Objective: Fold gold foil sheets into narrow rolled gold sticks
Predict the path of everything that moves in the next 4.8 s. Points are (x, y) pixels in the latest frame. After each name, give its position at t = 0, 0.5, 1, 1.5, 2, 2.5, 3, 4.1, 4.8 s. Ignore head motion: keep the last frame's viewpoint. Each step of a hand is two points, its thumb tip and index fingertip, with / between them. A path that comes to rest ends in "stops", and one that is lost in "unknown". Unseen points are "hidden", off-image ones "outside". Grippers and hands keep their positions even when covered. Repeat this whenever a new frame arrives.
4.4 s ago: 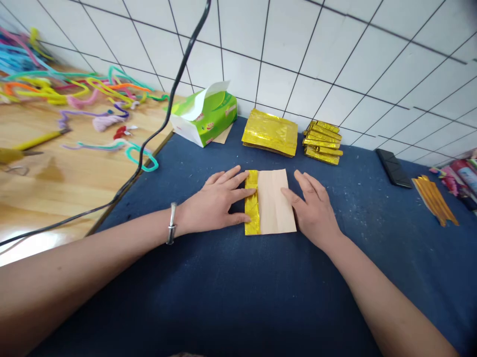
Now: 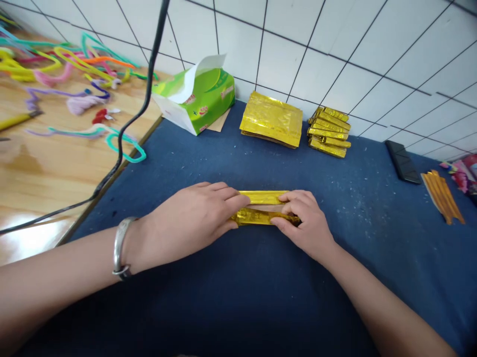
gold foil sheet with tan paper backing: (262, 207) (255, 208) (255, 206) (255, 206) (256, 207) (256, 208) (257, 209) (278, 183) (278, 189)
left hand: (235, 218)/(243, 207) (228, 227)/(229, 228) (230, 217)/(224, 213) (230, 218)/(222, 215) (231, 230)/(249, 227) (238, 242)/(255, 228) (236, 245)/(252, 231) (259, 208)/(255, 204) (252, 199)/(254, 198)
right hand: (276, 217)/(285, 219) (284, 221)/(285, 226) (281, 212)/(291, 222) (280, 214)/(291, 224) (281, 215)/(292, 224) (289, 217)/(294, 213) (258, 257)/(267, 227) (308, 180)/(314, 158) (306, 192)/(295, 190)

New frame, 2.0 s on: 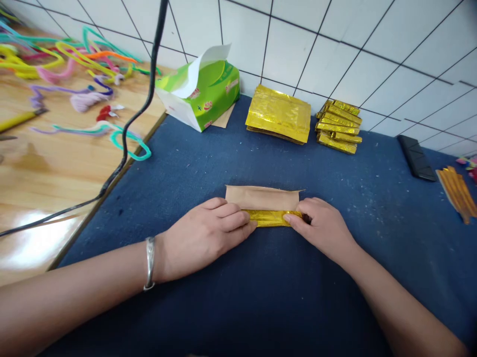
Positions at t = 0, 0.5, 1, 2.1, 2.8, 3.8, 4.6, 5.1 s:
gold foil sheet with tan paper backing: (264, 206) (264, 207) (265, 209) (286, 181) (286, 188) stops
left hand: (240, 231)/(258, 228) (246, 243)/(264, 229) (245, 246)/(261, 232) (267, 207)/(263, 203) (260, 198)/(262, 198) (264, 198)/(265, 195) (270, 223)/(281, 186) (266, 212)/(272, 184)
right hand: (289, 215)/(301, 224) (298, 217)/(303, 213) (267, 259)/(276, 227) (318, 178)/(324, 155) (315, 191)/(303, 189) (304, 203)/(300, 193) (273, 217)/(278, 181) (298, 211)/(300, 182)

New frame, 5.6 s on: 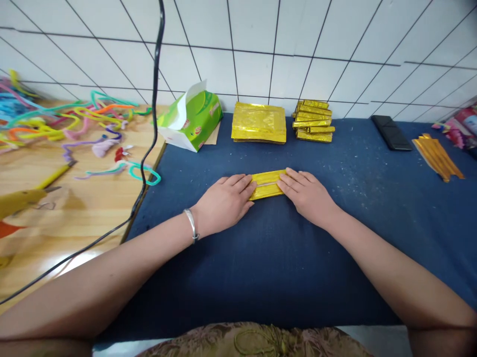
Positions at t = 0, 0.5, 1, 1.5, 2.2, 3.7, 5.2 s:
left hand: (253, 203)/(258, 185) (263, 214)/(261, 199) (255, 202)/(266, 195) (252, 206)/(270, 200) (254, 211)/(273, 204) (272, 245)/(278, 211) (273, 238)/(269, 202)
right hand: (290, 192)/(279, 183) (286, 191)/(275, 185) (286, 190)/(274, 184) (287, 191)/(273, 183) (266, 198)/(260, 177) (272, 180)/(268, 162) (270, 214)/(264, 189)

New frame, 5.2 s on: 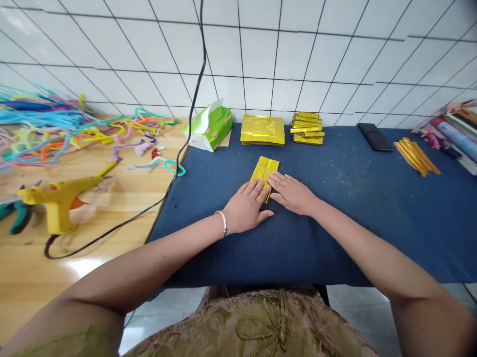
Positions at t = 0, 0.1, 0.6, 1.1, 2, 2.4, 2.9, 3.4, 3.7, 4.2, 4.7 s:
left hand: (273, 213)/(271, 188) (273, 213)/(271, 188) (273, 214)/(271, 188) (268, 219)/(270, 196) (242, 193)/(260, 191) (247, 194)/(263, 187) (247, 196)/(264, 190) (251, 203)/(264, 188) (253, 202)/(261, 185) (254, 185)/(257, 186) (256, 183)/(253, 186)
right hand: (271, 196)/(267, 179) (273, 191)/(268, 174) (264, 176)/(258, 164) (264, 177)/(258, 164) (266, 176)/(257, 164) (266, 176)/(257, 164) (277, 189)/(264, 181) (274, 195)/(267, 192) (273, 194)/(269, 193) (273, 186)/(272, 191) (274, 185)/(275, 190)

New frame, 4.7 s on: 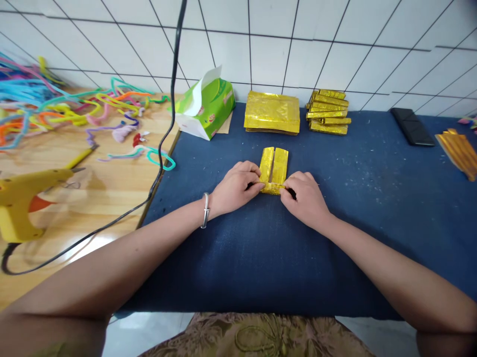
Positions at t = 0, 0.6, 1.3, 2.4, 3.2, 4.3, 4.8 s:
left hand: (264, 185)/(260, 189) (263, 187)/(256, 188) (263, 186)/(257, 187) (263, 207)/(270, 198) (267, 216)/(269, 195) (268, 155)/(278, 159) (259, 166)/(278, 160)
right hand: (286, 190)/(287, 196) (284, 191)/(289, 196) (284, 190)/(284, 190) (274, 211)/(271, 190) (274, 221)/(275, 195) (309, 191)/(290, 178) (299, 186)/(283, 172)

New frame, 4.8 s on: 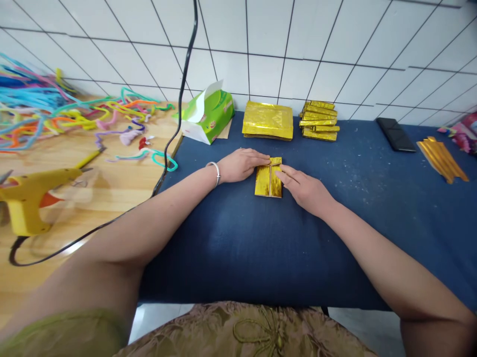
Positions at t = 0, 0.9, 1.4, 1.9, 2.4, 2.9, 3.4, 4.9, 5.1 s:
left hand: (255, 168)/(272, 162) (259, 182)/(272, 166) (260, 197)/(266, 179) (263, 184)/(263, 185) (264, 188)/(262, 185) (263, 179)/(263, 184) (263, 182)/(257, 184) (259, 198)/(270, 188) (268, 203)/(276, 196)
right hand: (291, 185)/(277, 173) (284, 198)/(276, 192) (286, 190)/(280, 187) (279, 194)/(276, 184) (280, 184)/(278, 185) (281, 180)/(282, 186) (279, 182)/(286, 186) (283, 198)/(275, 191) (285, 195)/(282, 189)

